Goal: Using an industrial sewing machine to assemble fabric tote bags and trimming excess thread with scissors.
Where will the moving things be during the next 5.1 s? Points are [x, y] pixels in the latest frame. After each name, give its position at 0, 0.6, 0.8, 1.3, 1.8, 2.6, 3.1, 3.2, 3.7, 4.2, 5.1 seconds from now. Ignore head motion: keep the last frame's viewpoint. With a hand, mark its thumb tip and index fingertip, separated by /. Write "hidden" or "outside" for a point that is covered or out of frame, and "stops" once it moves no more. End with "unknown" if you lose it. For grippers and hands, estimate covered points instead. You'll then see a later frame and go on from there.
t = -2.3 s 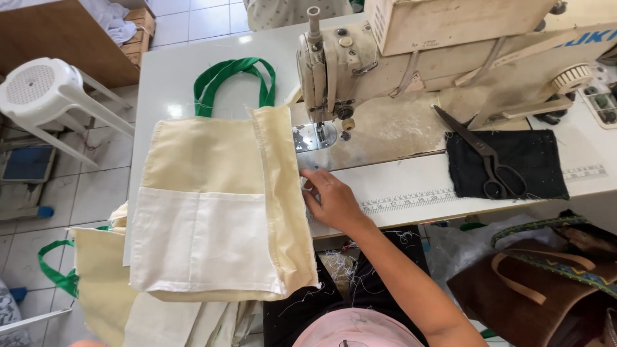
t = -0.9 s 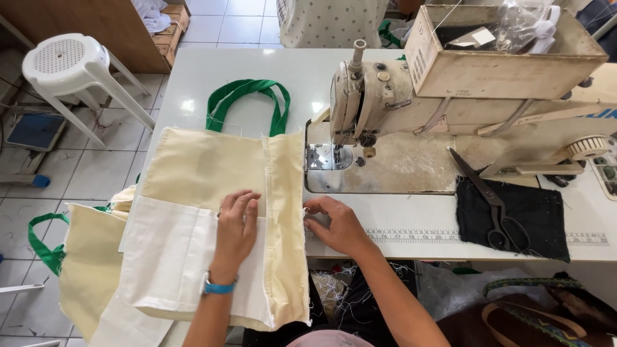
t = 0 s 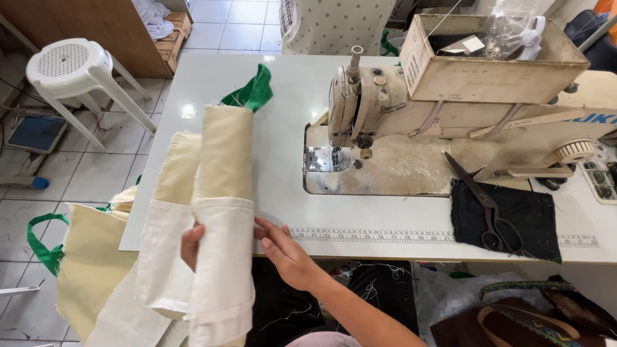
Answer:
cream and white tote bag with green handles: [210, 212] [205, 216] [212, 219] [237, 219] [237, 219] [237, 220] [236, 219] [237, 218] [237, 217] [238, 209] [249, 157]
left hand: [243, 221]/[255, 200] [233, 215]/[246, 202] [234, 215]/[245, 206] [325, 229]/[326, 214] [317, 229]/[328, 219] [328, 216]/[318, 211] [326, 211]/[324, 208] [324, 209]/[325, 207] [321, 205]/[324, 201] [320, 215]/[324, 204] [327, 168]/[329, 161]
right hand: [265, 240]/[256, 218] [251, 262]/[245, 246] [348, 228]/[338, 216] [433, 229]/[431, 228] [350, 238]/[342, 221] [322, 254]/[322, 237] [330, 258]/[325, 233] [327, 258]/[325, 227] [329, 262]/[325, 223] [327, 244]/[326, 216] [332, 198]/[331, 173]

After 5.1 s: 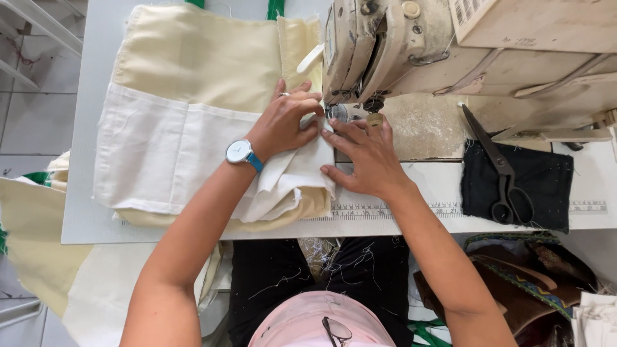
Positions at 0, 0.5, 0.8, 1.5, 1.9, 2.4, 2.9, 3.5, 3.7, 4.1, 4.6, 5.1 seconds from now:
cream and white tote bag with green handles: [214, 116] [216, 106] [215, 103] [215, 117] [216, 124] [215, 120] [215, 121] [215, 110] [213, 103] [212, 86] [215, 75] [217, 74]
left hand: [317, 127]/[319, 118] [301, 114]/[318, 118] [300, 109]/[318, 115] [300, 119]/[315, 125] [323, 209]/[334, 190] [322, 206]/[304, 188] [330, 202]/[341, 162] [327, 190]/[333, 154] [325, 173]/[319, 145] [321, 133]/[303, 119] [343, 155]/[336, 153] [317, 163]/[316, 154]
right hand: [324, 169]/[323, 136] [538, 130]/[540, 124] [546, 138]/[546, 131] [503, 164]/[542, 140] [326, 230]/[325, 206] [323, 227]/[324, 209] [315, 222]/[322, 214] [318, 214]/[321, 204] [319, 205]/[325, 197] [322, 181]/[327, 175] [322, 179]/[326, 168] [328, 177]/[326, 163]

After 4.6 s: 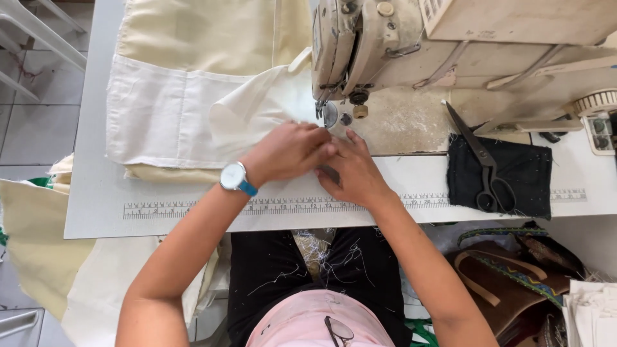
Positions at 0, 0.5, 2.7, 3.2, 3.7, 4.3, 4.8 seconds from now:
cream and white tote bag with green handles: [212, 75] [214, 75] [208, 54] [211, 48] [133, 77] [126, 119] [131, 115]
large black scissors: [485, 161] [485, 161] [485, 161] [485, 161] [485, 161] [464, 166] [319, 198]
left hand: [332, 148]/[327, 147] [309, 156]/[308, 149] [317, 122]/[299, 109] [312, 125]/[305, 94] [258, 118]/[237, 80] [253, 153]/[240, 141] [252, 148]/[238, 135]

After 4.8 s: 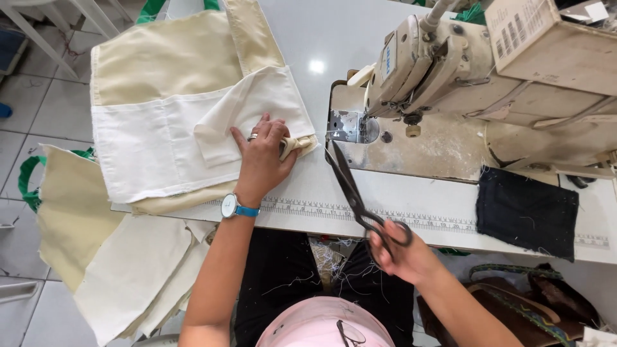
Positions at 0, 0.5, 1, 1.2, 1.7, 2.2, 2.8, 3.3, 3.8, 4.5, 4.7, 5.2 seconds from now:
cream and white tote bag with green handles: [198, 101] [190, 101] [175, 105] [170, 109] [180, 106] [181, 101] [185, 107] [174, 90] [204, 104] [214, 75] [216, 78] [228, 107]
large black scissors: [359, 204] [357, 204] [512, 194] [508, 194] [514, 196] stops
left hand: [298, 148]/[288, 134] [283, 168]/[275, 155] [192, 142]/[162, 130] [217, 112]/[198, 140] [252, 125]/[217, 101] [221, 150]/[232, 135] [182, 87]/[136, 81] [121, 85]/[123, 92] [190, 134]/[192, 126] [264, 128]/[246, 116] [247, 121]/[250, 119] [248, 194]/[258, 180]
right hand: [386, 223]/[373, 240] [374, 222]/[370, 235] [520, 229]/[525, 224] [514, 217]/[521, 209] [300, 164]/[294, 136] [245, 244]/[247, 216] [260, 177]/[251, 154] [245, 155]/[234, 135] [268, 214]/[255, 192] [270, 200]/[267, 175] [267, 206]/[255, 169] [249, 200]/[247, 183]

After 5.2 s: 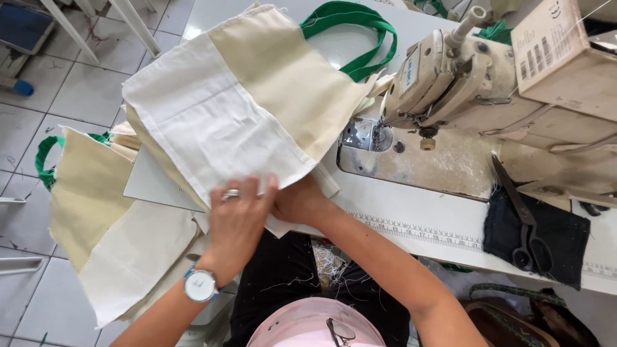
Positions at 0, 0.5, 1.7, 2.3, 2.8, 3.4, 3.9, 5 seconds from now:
cream and white tote bag with green handles: [246, 104] [245, 95] [240, 84] [236, 103] [231, 97] [231, 87] [244, 127] [247, 121]
left hand: [258, 192]/[270, 179] [256, 177]/[259, 177] [219, 187]/[223, 168] [230, 199]/[235, 188] [256, 184]/[254, 179] [222, 140]/[215, 129] [260, 210]/[268, 207] [258, 207]/[256, 193]
right hand: [258, 198]/[257, 181] [246, 200]/[248, 191] [244, 209]/[231, 180] [250, 192]/[245, 174] [254, 207]/[245, 173] [251, 213]/[243, 172] [258, 204]/[260, 194] [284, 209]/[281, 185]

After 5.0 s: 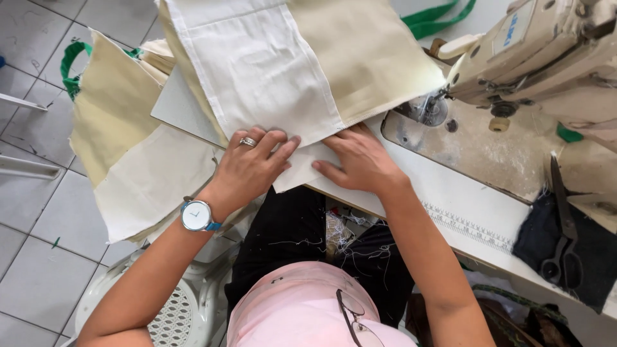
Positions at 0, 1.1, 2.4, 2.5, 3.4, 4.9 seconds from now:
cream and white tote bag with green handles: [299, 60] [299, 56] [306, 75] [305, 74] [306, 85] [307, 84]
left hand: [292, 158]/[294, 142] [302, 151]/[305, 145] [302, 163]/[302, 157] [331, 188]/[328, 180] [355, 191]/[355, 172] [318, 160]/[306, 158]
right hand: [317, 166]/[317, 140] [282, 153]/[286, 137] [351, 141]/[346, 138] [351, 140]/[346, 138] [354, 147]/[346, 141] [350, 149]/[351, 147]

